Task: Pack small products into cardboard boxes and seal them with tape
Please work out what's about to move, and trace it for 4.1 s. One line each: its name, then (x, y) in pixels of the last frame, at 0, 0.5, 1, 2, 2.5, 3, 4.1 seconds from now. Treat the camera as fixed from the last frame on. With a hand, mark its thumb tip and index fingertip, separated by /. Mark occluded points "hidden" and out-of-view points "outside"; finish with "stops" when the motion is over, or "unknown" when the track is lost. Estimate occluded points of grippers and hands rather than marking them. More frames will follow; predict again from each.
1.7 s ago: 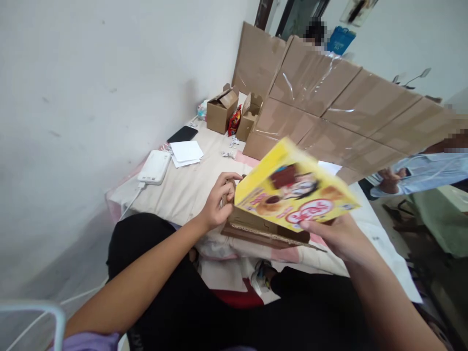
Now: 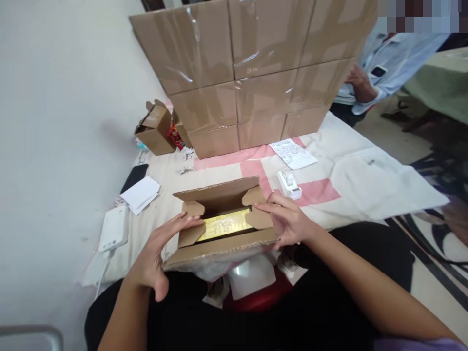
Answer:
long brown cardboard box: (222, 226) (222, 212) (221, 203) (208, 190) stops
left hand: (171, 288)/(191, 217) (194, 225)/(191, 204) (212, 222)/(211, 204) (299, 201)/(292, 166) (299, 202)/(291, 170) (297, 202)/(289, 170) (294, 195)/(284, 163)
right hand: (272, 245)/(255, 208) (264, 210)/(253, 194) (306, 168)/(294, 161) (315, 148)/(302, 157) (317, 152)/(305, 163) (309, 153)/(298, 166) (308, 160)/(306, 168)

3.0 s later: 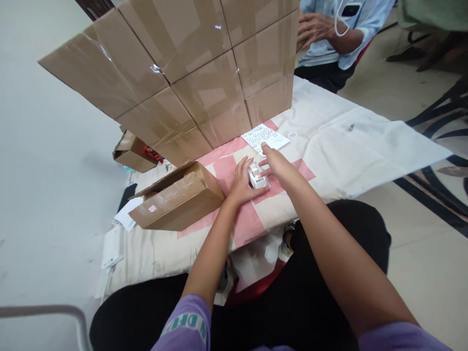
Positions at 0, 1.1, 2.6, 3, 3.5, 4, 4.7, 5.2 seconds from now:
left hand: (269, 191)/(254, 160) (264, 184)/(244, 155) (261, 183)/(245, 157) (261, 183)/(245, 157) (260, 184)/(245, 157) (260, 184)/(246, 157) (254, 173)/(246, 158) (257, 176)/(246, 158)
right hand: (260, 139)/(260, 154) (257, 148)/(260, 156) (256, 175)/(263, 176) (258, 176)/(264, 174) (261, 184)/(262, 177) (261, 184)/(262, 177) (258, 185)/(262, 177) (263, 186)/(265, 189)

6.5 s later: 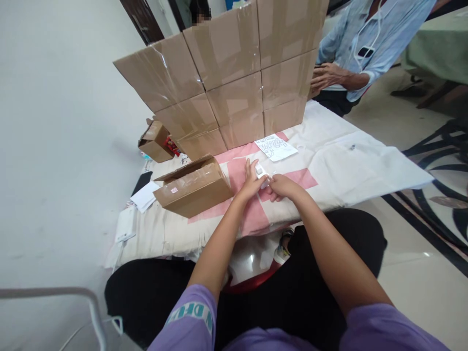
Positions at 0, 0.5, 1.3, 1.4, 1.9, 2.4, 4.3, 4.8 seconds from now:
left hand: (267, 177)/(260, 160) (268, 177)/(252, 158) stops

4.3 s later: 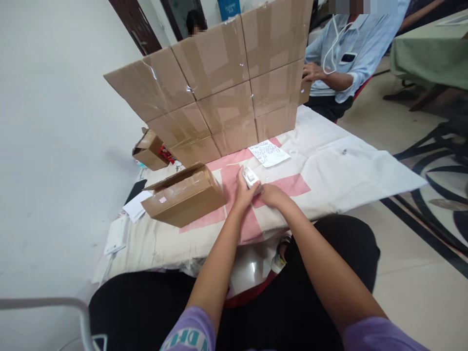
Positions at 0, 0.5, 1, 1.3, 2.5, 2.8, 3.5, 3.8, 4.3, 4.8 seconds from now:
strip of clear tape: hidden hidden hidden (246, 193) (238, 188) (237, 184) (210, 222) (207, 232) (206, 234) (192, 230)
left hand: (258, 182)/(243, 165) (251, 178)/(242, 166) (250, 175)/(245, 168) (251, 172)/(246, 169) (254, 173)/(247, 170) unknown

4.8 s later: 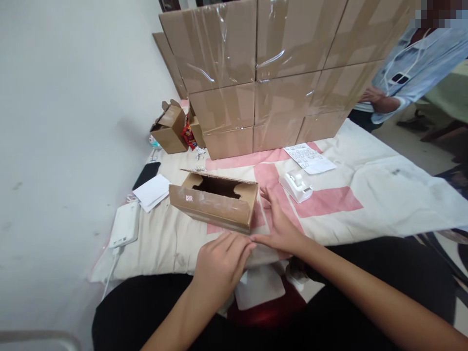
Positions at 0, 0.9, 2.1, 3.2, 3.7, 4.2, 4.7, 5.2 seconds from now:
long brown cardboard box: (216, 202) (241, 205) (242, 202) stops
strip of clear tape: (253, 241) hidden (255, 196) (255, 198) (250, 196) (249, 194) (249, 190) (242, 196)
left hand: (249, 245)/(249, 250) (255, 248)/(259, 252) (251, 197)/(243, 200) (249, 198)/(242, 198) (247, 197)/(244, 191) (247, 185)/(245, 189) (248, 192)/(250, 189) (241, 196)/(234, 198)
right hand: (248, 237)/(263, 188) (273, 213)/(276, 180) (273, 207)/(263, 195) stops

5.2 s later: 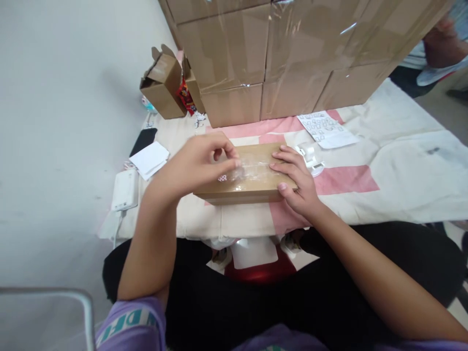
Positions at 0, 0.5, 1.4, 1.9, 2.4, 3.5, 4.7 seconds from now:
strip of clear tape: (239, 168) (214, 204) (241, 161) (235, 149) (246, 165) (246, 171) (246, 171)
left hand: (238, 167)/(231, 170) (219, 172)/(200, 181) (240, 163)/(237, 166) (232, 143)/(235, 147) (247, 157)/(243, 161) (248, 163)/(242, 159) (244, 149)/(242, 159)
right hand: (276, 184)/(268, 170) (278, 184)/(269, 170) (276, 183)/(269, 166) (278, 184)/(270, 167) (276, 184)/(269, 169) (274, 200)/(262, 180) (323, 142)/(316, 139)

